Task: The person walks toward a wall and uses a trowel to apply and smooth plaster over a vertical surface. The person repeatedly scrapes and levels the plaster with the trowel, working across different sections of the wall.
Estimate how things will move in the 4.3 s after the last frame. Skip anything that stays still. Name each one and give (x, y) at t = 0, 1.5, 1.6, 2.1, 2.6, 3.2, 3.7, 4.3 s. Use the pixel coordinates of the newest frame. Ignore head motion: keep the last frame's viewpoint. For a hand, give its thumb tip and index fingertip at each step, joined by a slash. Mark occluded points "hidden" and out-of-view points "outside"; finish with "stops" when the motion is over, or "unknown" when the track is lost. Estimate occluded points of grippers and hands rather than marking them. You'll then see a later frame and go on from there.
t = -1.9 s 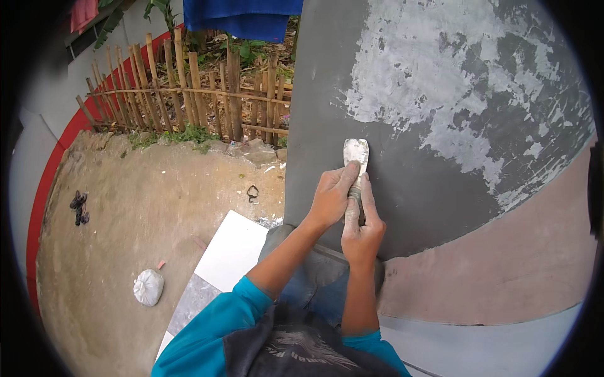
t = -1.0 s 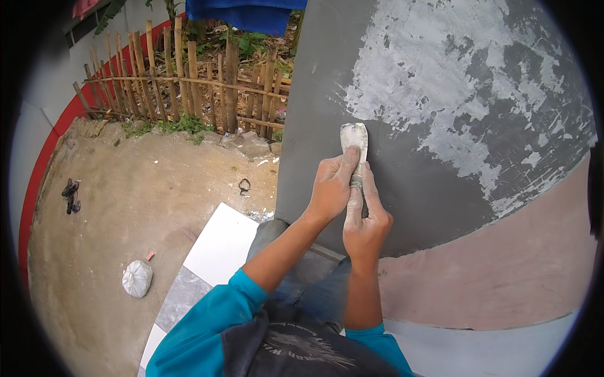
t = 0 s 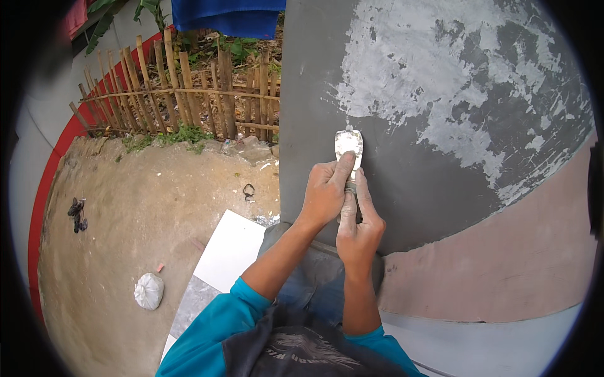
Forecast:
small plaster-covered metal trowel (putty knife): (350, 165) (346, 163) (346, 154) (349, 147) (349, 166) (352, 140) (344, 159) (350, 163)
left hand: (349, 155)/(352, 188) (344, 147)/(349, 178) (344, 147)/(349, 178) (350, 141)/(350, 174) (352, 146)/(350, 177) (349, 139)/(350, 171) (346, 149)/(344, 178) (351, 152)/(349, 180)
right hand: (350, 197)/(360, 174) (346, 192)/(358, 166) (345, 191)/(356, 166) (346, 187)/(357, 161) (349, 190)/(362, 164) (347, 188)/(359, 162) (342, 194)/(352, 169) (347, 193)/(361, 169)

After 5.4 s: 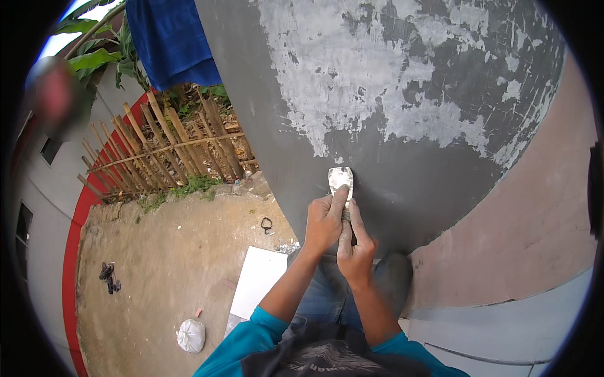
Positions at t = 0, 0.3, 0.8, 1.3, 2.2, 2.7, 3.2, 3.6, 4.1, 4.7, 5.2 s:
small plaster-covered metal trowel (putty knife): (343, 196) (344, 178) (349, 195) (352, 197) (356, 187) (354, 181) (359, 173) (353, 173) (349, 185) (348, 170) (348, 170)
left hand: (344, 180)/(345, 208) (343, 176)/(345, 204) (348, 179)/(350, 205) (353, 180)/(356, 208) (358, 176)/(360, 204) (352, 179)/(355, 205) (356, 173)/(358, 199) (352, 173)/(355, 198) (349, 176)/(353, 203) (346, 166)/(352, 194) (346, 169)/(351, 195)
right hand: (346, 218)/(353, 193) (349, 217)/(354, 191) (351, 217)/(357, 192) (356, 218)/(363, 192) (361, 215)/(367, 190) (360, 218)/(363, 193) (362, 211)/(367, 187) (358, 212)/(362, 188) (354, 213)/(359, 190) (355, 207)/(359, 183) (354, 207)/(358, 184)

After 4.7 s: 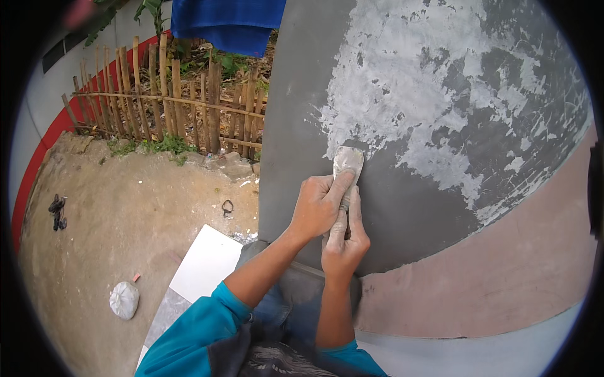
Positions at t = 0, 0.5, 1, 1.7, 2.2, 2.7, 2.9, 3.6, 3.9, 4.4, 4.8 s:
small plaster-covered metal trowel (putty knife): (345, 181) (344, 181) (337, 187) (333, 193) (338, 172) (324, 176) (324, 185) (319, 193) (324, 193) (330, 194) (332, 192)
left hand: (347, 177)/(340, 204) (345, 179)/(338, 205) (343, 180)/(336, 206) (335, 185)/(329, 212) (338, 169)/(334, 197) (326, 171)/(322, 201) (326, 171)/(323, 201) (321, 178)/(317, 208) (326, 185)/(321, 213) (334, 185)/(326, 214) (336, 185)/(328, 215)
right hand: (341, 218)/(350, 196) (340, 218)/(348, 197) (337, 219)/(346, 197) (330, 224)/(339, 202) (333, 214)/(343, 190) (324, 214)/(334, 191) (323, 215)/(336, 191) (319, 220)/(331, 196) (320, 225)/(333, 204) (328, 225)/(340, 202) (331, 224)/(341, 202)

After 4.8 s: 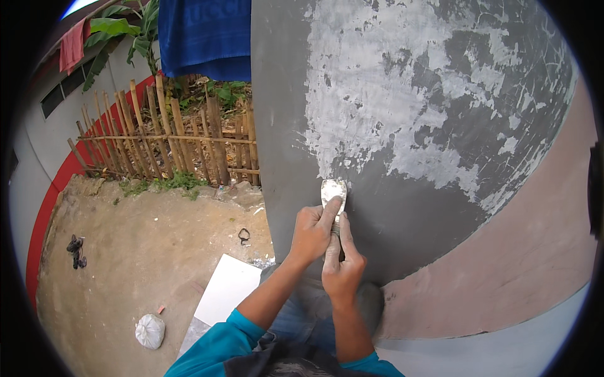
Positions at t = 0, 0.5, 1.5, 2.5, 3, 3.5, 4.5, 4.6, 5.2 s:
small plaster-covered metal trowel (putty knife): (334, 208) (338, 195) (356, 205) (354, 197) (351, 202) (355, 203) (357, 198) (355, 205) (354, 182)
left hand: (336, 201)/(334, 231) (339, 192)/(339, 220) (358, 193)/(357, 222) (353, 190)/(353, 223) (354, 184)/(354, 217) (357, 191)/(353, 222) (360, 188)/(354, 220) (360, 189)/(353, 221) (354, 177)/(350, 210)
right hand: (336, 239)/(344, 217) (338, 232)/(345, 210) (353, 235)/(364, 211) (351, 232)/(362, 209) (348, 226)/(362, 201) (351, 232)/(363, 209) (354, 233)/(364, 211) (353, 233)/(364, 211) (351, 221)/(361, 197)

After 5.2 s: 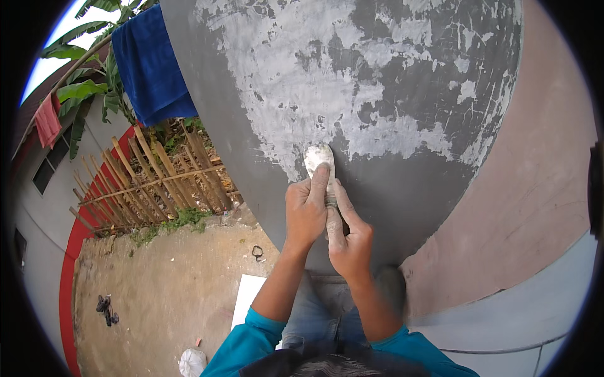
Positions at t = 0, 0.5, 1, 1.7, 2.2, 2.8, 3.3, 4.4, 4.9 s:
small plaster-covered metal trowel (putty knife): (325, 176) (319, 170) (311, 180) (295, 189) (285, 180) (287, 202) (281, 198) (281, 191) (291, 208)
left hand: (322, 172)/(330, 203) (316, 170)/(325, 203) (307, 175)/(318, 205) (290, 185)/(307, 211) (278, 177)/(297, 205) (283, 183)/(301, 209) (277, 185)/(297, 208) (274, 189)/(291, 214) (286, 196)/(300, 221)
right hand: (332, 214)/(336, 188) (330, 216)/(333, 188) (323, 217)/(325, 189) (306, 226)/(308, 200) (298, 219)/(299, 191) (294, 221)/(296, 193) (288, 224)/(290, 195) (292, 227)/(293, 202) (301, 233)/(302, 208)

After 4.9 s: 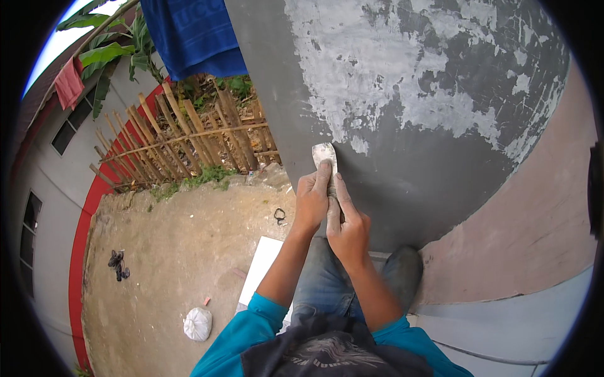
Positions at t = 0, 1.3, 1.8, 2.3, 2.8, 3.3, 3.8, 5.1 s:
small plaster-covered metal trowel (putty knife): (328, 172) (339, 187) (339, 182) (339, 172) (342, 184) (342, 184) (346, 190) (346, 174)
left hand: (325, 158)/(336, 186) (335, 172)/(344, 199) (337, 169)/(345, 197) (338, 169)/(345, 198) (340, 177)/(347, 204) (340, 170)/(347, 199) (343, 175)/(348, 204) (344, 168)/(350, 196)
right hand: (336, 199)/(340, 172) (345, 210)/(350, 186) (345, 209)/(350, 186) (345, 210)/(349, 187) (348, 215)/(353, 192) (349, 209)/(354, 185) (350, 214)/(356, 191) (352, 208)/(357, 183)

